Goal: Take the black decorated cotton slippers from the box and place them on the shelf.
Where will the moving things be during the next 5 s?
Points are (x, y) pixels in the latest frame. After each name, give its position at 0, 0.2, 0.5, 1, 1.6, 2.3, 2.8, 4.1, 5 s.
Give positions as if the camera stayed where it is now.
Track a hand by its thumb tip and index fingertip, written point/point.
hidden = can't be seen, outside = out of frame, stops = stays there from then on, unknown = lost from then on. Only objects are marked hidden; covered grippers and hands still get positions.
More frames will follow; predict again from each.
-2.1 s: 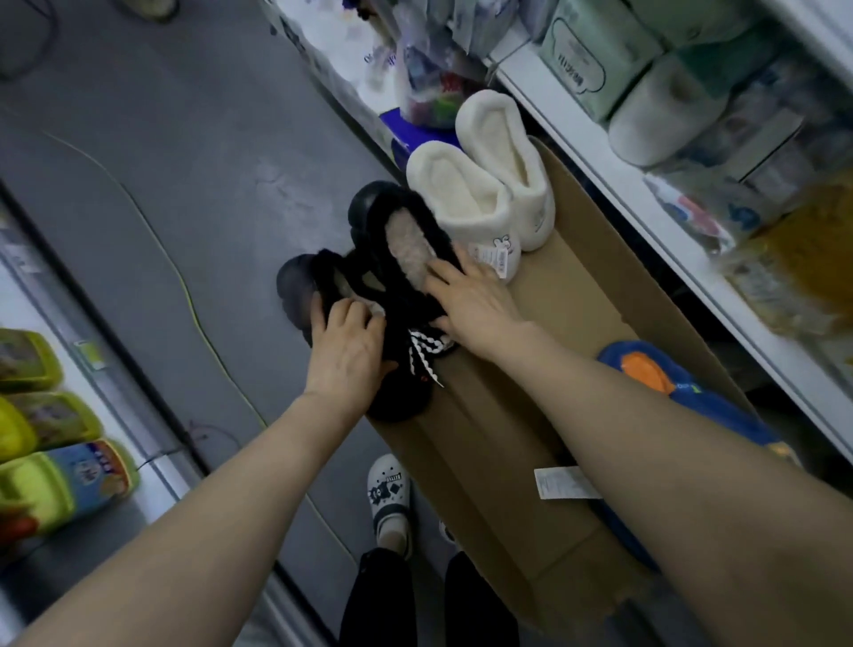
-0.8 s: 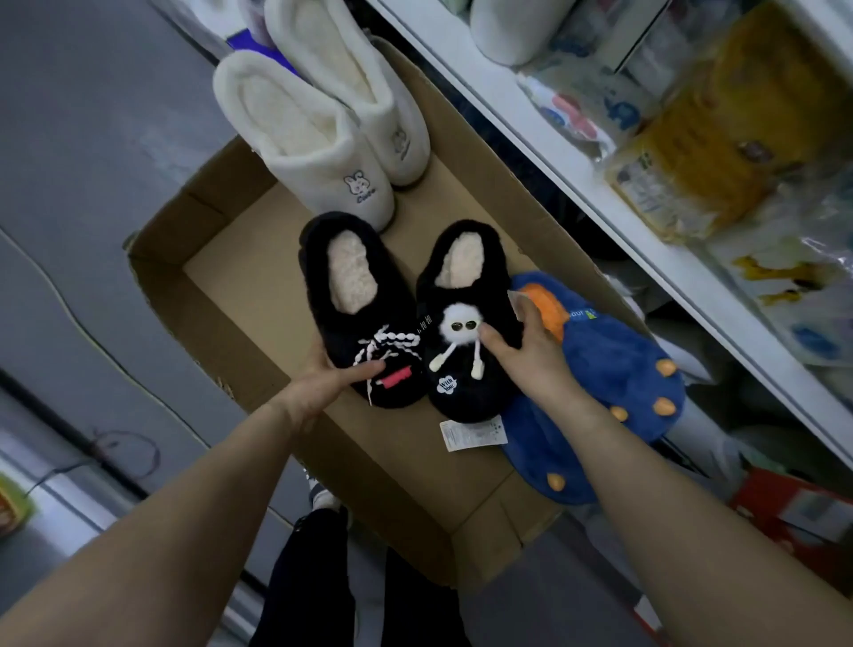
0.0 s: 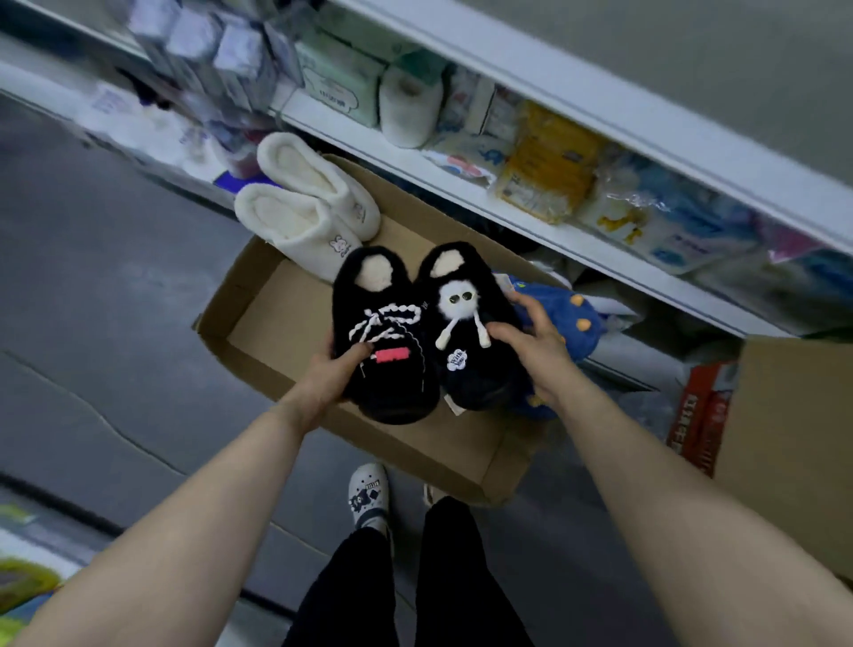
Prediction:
black fuzzy slipper with lace bow and pink tag: (384, 334) (419, 316) (602, 284) outside hidden hidden hidden hidden hidden
black fuzzy slipper with white pompom doll: (467, 324) (530, 324) (808, 356) outside hidden hidden hidden hidden hidden
left hand: (373, 341)/(358, 323) (400, 322)/(393, 292) (562, 289)/(560, 239) outside unknown
right hand: (483, 324)/(498, 294) (545, 327)/(573, 289) (802, 363)/outside unknown

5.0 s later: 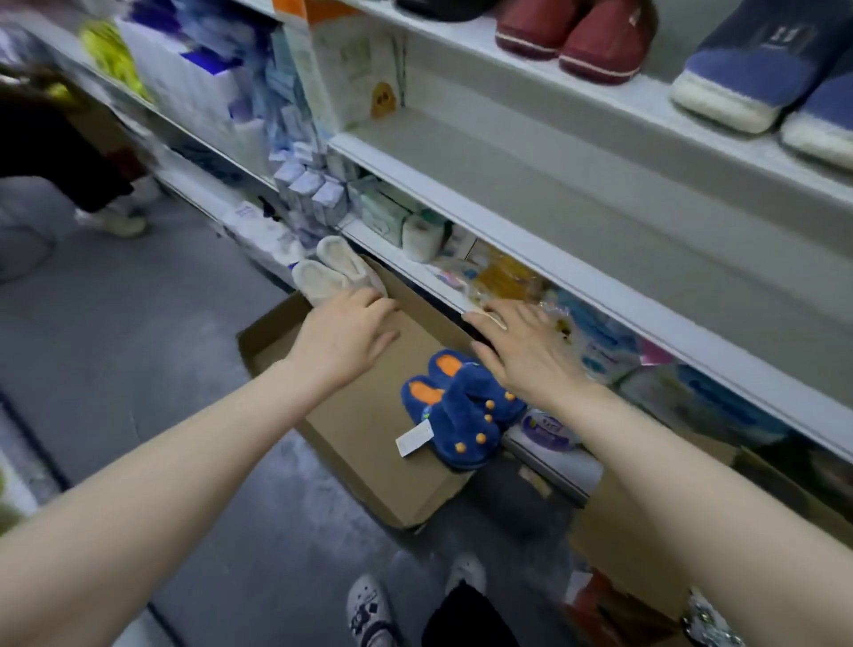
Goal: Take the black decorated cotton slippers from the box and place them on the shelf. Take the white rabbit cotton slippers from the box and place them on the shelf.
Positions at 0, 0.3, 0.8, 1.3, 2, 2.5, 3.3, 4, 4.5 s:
white rabbit slipper: (320, 282) (320, 282) (320, 282) (324, 298) (346, 364) (352, 375) (456, 340) outside outside
white rabbit slipper: (352, 264) (352, 264) (352, 264) (342, 266) (376, 341) (382, 344) (550, 349) outside hidden
left hand: (391, 336)/(386, 312) (361, 359)/(359, 340) (347, 328)/(338, 309) (331, 312)/(326, 313) (363, 388)/(329, 384) (354, 395)/(331, 389) (433, 362)/(426, 307) outside outside
right hand: (481, 343)/(478, 321) (421, 343)/(418, 332) (395, 315)/(383, 296) (367, 293)/(364, 282) (386, 348)/(389, 341) (400, 353)/(395, 338) (571, 371)/(574, 331) outside unknown

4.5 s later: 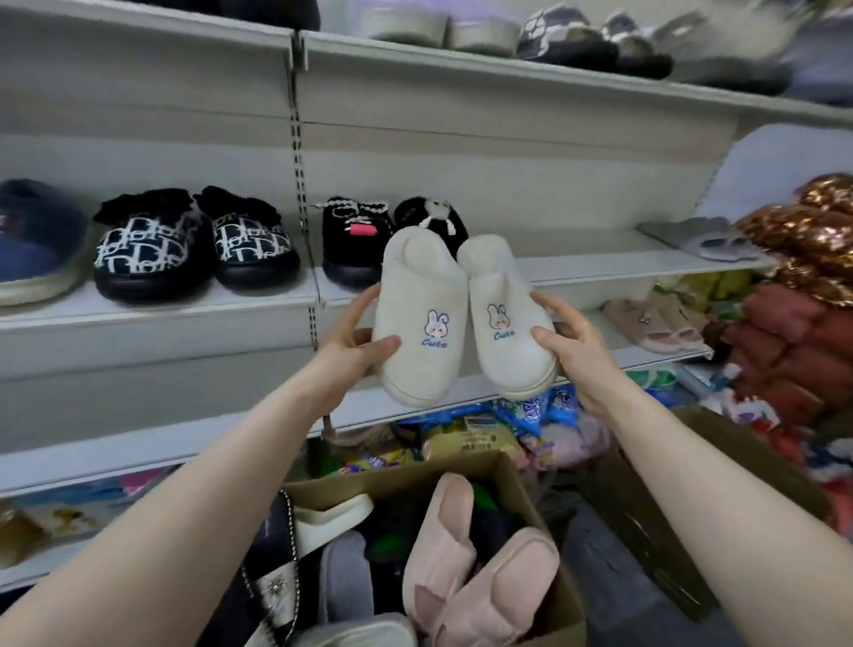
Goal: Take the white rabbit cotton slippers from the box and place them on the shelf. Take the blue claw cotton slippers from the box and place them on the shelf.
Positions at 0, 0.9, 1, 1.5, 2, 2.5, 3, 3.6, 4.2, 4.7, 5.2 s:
white rabbit slipper: (421, 316) (534, 271) (532, 268) (516, 247) (510, 244) stops
white rabbit slipper: (507, 316) (580, 258) (576, 256) (557, 241) stops
left hand: (398, 342)/(385, 289) (557, 292)/(515, 257) (550, 284)/(523, 252) (538, 271)/(509, 235) (533, 265)/(503, 235) (504, 292)/(501, 272) (312, 437)/(310, 409) outside outside outside outside
right hand: (532, 336)/(528, 297) (575, 271)/(583, 247) (568, 289)/(575, 250) (559, 264)/(565, 225) (550, 261)/(557, 230) (551, 269)/(542, 250) (391, 392)/(378, 369) outside outside outside/(10, 635) outside

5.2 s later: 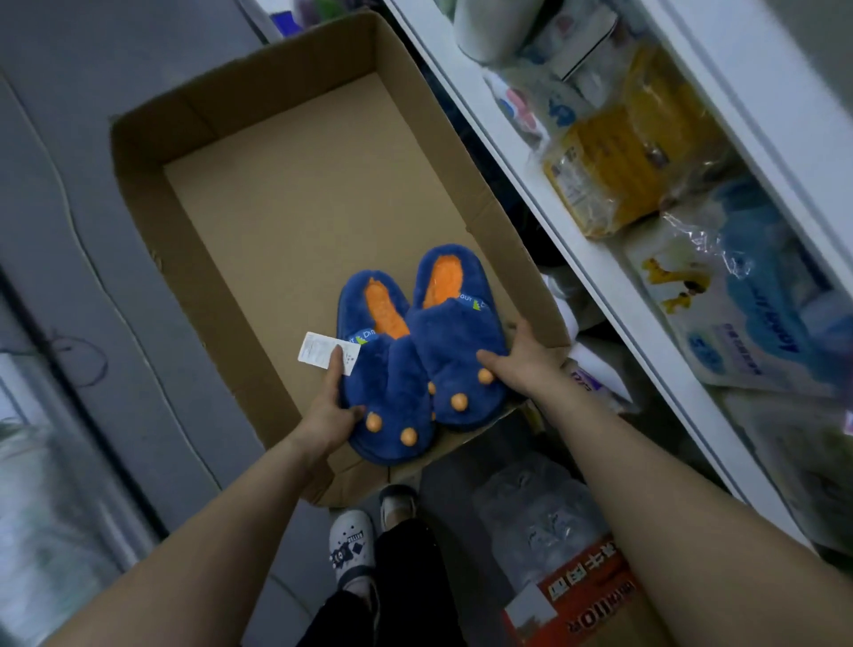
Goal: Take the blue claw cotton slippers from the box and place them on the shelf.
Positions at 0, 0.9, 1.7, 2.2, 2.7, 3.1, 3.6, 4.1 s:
blue claw slipper with paper tag: (382, 367) (405, 488) hidden hidden hidden hidden hidden hidden
blue claw slipper: (457, 336) (681, 553) hidden hidden hidden hidden hidden hidden
left hand: (361, 411)/(335, 349) (321, 624)/(278, 450) unknown
right hand: (477, 352)/(505, 330) outside/(794, 546) unknown

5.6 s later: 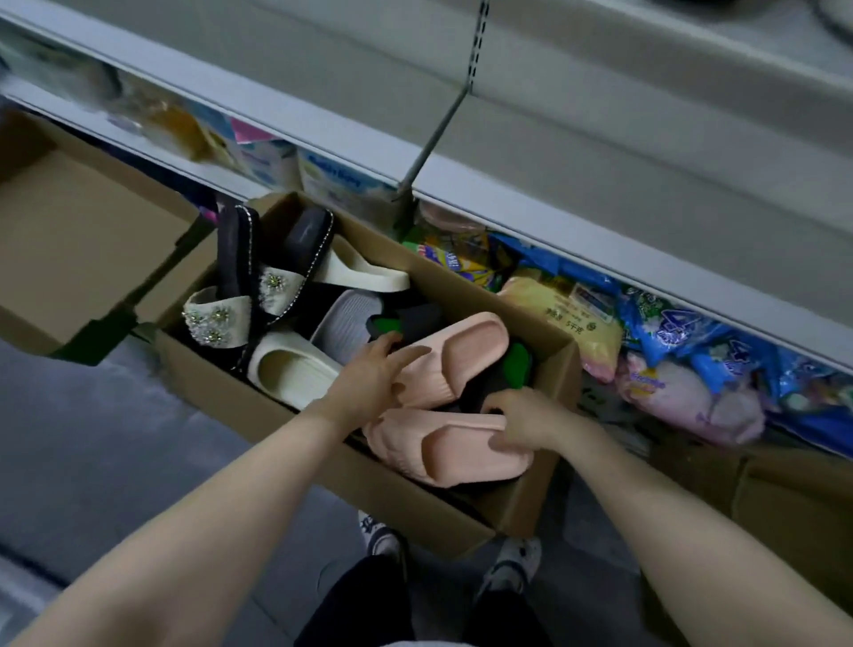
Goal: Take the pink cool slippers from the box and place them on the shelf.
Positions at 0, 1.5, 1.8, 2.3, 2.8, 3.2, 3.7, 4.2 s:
pink ruffled slide: (446, 360) (467, 304) (565, 309) (771, 336) (826, 313) (850, 312) outside outside
pink ruffled slide: (446, 447) (568, 329) (666, 336) outside outside outside outside outside
left hand: (397, 392)/(422, 351) (458, 320)/(459, 266) (566, 325)/(571, 266) (784, 341)/(791, 287) (848, 308)/(832, 265) (829, 338)/outside (842, 310)/outside (805, 309)/(824, 279)
right hand: (492, 442)/(480, 422) (573, 333)/(604, 287) (677, 344)/(716, 303) outside outside outside outside outside

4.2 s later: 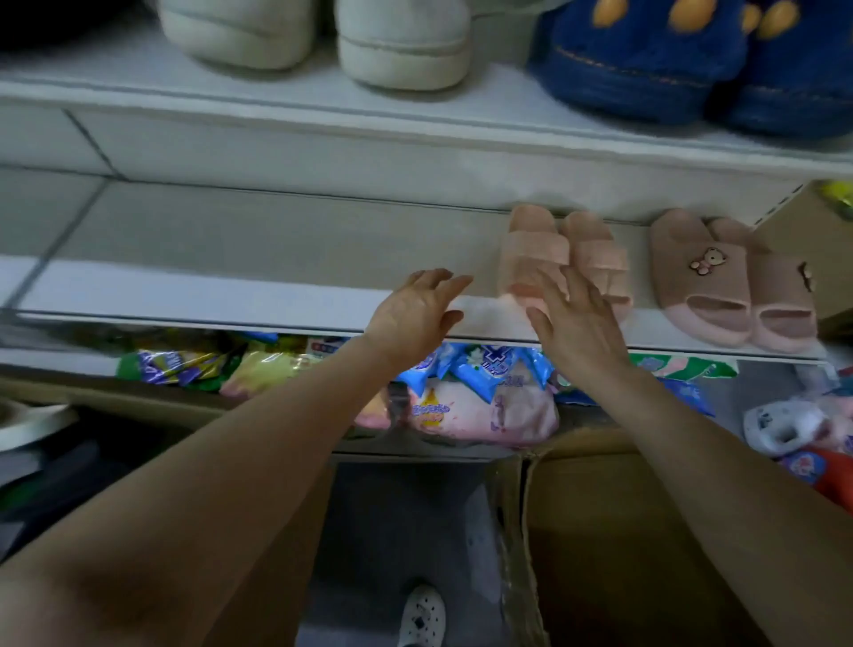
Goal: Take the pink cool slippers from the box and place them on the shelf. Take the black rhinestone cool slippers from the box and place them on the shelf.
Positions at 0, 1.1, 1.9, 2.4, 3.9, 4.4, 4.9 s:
black rhinestone slide: hidden outside outside outside (319, 280) (341, 256) (369, 241)
black rhinestone slide: outside outside outside outside (409, 290) (412, 274) (424, 252)
left hand: (454, 310)/(462, 273) outside outside outside (316, 317)/(310, 275) (358, 320)/(349, 248) (378, 300)/(379, 232)
right hand: (534, 313)/(537, 282) outside outside outside (407, 291)/(430, 274) (402, 306)/(411, 270) (424, 287)/(424, 244)

